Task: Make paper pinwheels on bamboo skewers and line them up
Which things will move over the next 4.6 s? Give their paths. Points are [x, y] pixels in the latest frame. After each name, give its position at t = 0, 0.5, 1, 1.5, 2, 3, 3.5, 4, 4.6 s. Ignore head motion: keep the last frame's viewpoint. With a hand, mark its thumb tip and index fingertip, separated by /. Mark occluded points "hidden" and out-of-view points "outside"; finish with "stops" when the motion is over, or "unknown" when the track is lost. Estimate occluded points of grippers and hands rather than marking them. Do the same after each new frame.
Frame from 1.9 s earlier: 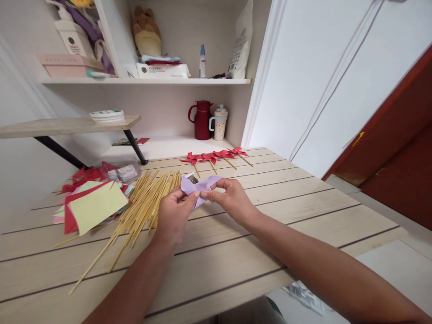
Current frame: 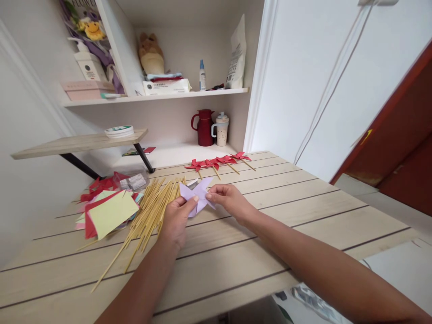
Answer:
right hand: [205, 196]/[210, 201] [204, 200]/[210, 199] [204, 198]/[210, 200] [205, 200]/[210, 201] [205, 199]/[211, 202] [205, 198]/[210, 201] [212, 186]/[214, 186] [209, 189]/[208, 178] [211, 189]/[213, 193]

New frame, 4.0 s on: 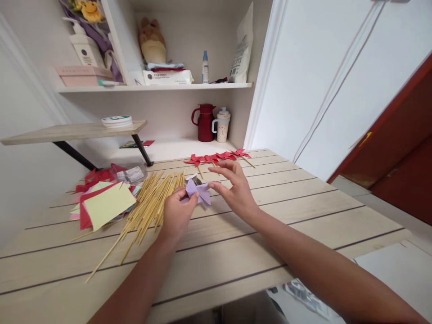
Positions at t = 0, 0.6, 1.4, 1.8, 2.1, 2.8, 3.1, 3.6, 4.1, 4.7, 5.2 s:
purple paper pinwheel: [198, 191] [203, 193] [197, 187] [199, 190] [200, 191] [202, 188] [202, 188] [200, 189] [176, 181] stops
left hand: [200, 193]/[199, 190] [206, 195]/[205, 193] [198, 190]/[197, 187] [201, 192]/[199, 188] [204, 194]/[202, 190] [204, 192]/[199, 185] [207, 193]/[203, 188] [204, 193]/[200, 189] [178, 183]/[176, 180] [180, 184]/[176, 183] [180, 185]/[178, 184]
right hand: [209, 184]/[208, 172] [210, 183]/[213, 187] [205, 192]/[203, 186] [203, 194]/[207, 196] [204, 195]/[211, 197] [207, 191]/[211, 194] [208, 191]/[211, 194] [205, 193]/[210, 196] [222, 170]/[217, 175] [197, 208]/[184, 196] [199, 210]/[187, 201]

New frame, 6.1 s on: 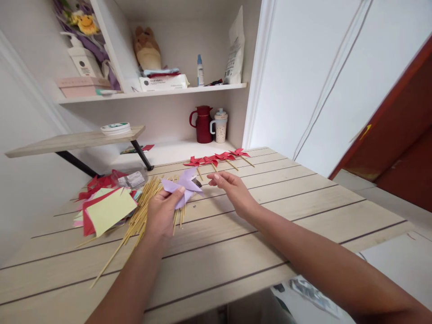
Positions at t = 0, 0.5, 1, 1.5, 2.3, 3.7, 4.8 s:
purple paper pinwheel: [183, 186] [184, 188] [195, 192] [197, 191] [199, 191] [201, 191] [197, 190]
left hand: [186, 189]/[182, 186] [187, 189]/[185, 187] [197, 195]/[195, 193] [202, 195]/[197, 191] [201, 195]/[199, 188] [204, 195]/[200, 189] [201, 195]/[199, 192]
right hand: [213, 176]/[209, 178] [201, 192]/[198, 182] [201, 198]/[201, 193] [202, 196]/[205, 199] stops

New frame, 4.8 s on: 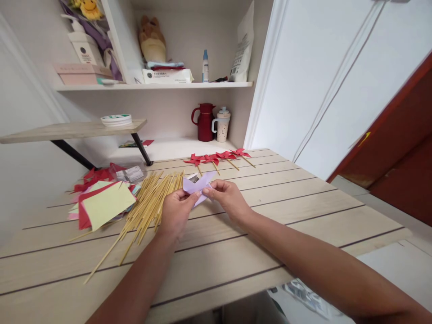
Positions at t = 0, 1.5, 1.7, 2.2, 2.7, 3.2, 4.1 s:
right hand: [203, 191]/[210, 195] [208, 182]/[208, 191] [209, 181]/[204, 187] [204, 188]/[210, 190] [203, 190]/[209, 192] stops

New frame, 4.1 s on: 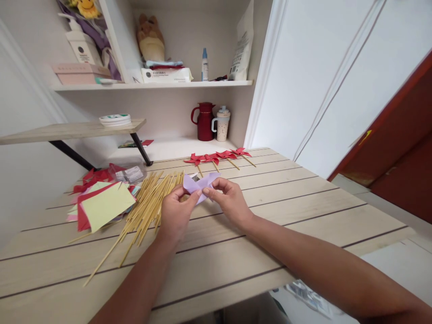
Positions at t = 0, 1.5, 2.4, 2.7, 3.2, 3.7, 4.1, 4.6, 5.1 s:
purple paper pinwheel: [200, 185] [171, 178] [169, 178] [170, 178] [172, 179] stops
left hand: [201, 191]/[198, 188] [173, 183]/[170, 180] [173, 182]/[168, 178] [174, 182]/[169, 179] [175, 184]/[172, 181] stops
right hand: [204, 190]/[210, 194] [201, 210]/[201, 213] [210, 206]/[213, 209] [208, 207]/[214, 206] [217, 208]/[212, 208] [215, 215]/[211, 211] [215, 216]/[211, 213] stops

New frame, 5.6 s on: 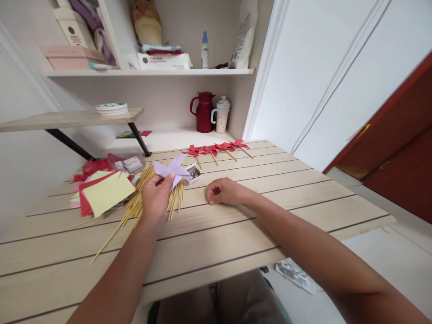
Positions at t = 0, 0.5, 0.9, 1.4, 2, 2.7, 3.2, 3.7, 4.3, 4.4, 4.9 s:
purple paper pinwheel: [173, 170] [176, 171] [175, 171] [177, 173] [188, 172] [192, 175] stops
small metal thumbtack: [208, 202] [209, 201] [209, 201] hidden hidden hidden hidden [199, 183] stops
left hand: [176, 174]/[173, 171] [179, 175]/[176, 173] [178, 175]/[175, 172] [179, 175]/[176, 174] [188, 176]/[186, 174] [193, 179]/[191, 177] stops
right hand: [211, 205]/[210, 202] [212, 203]/[211, 201] [212, 204]/[209, 200] [210, 197]/[209, 198] [200, 184]/[202, 183] stops

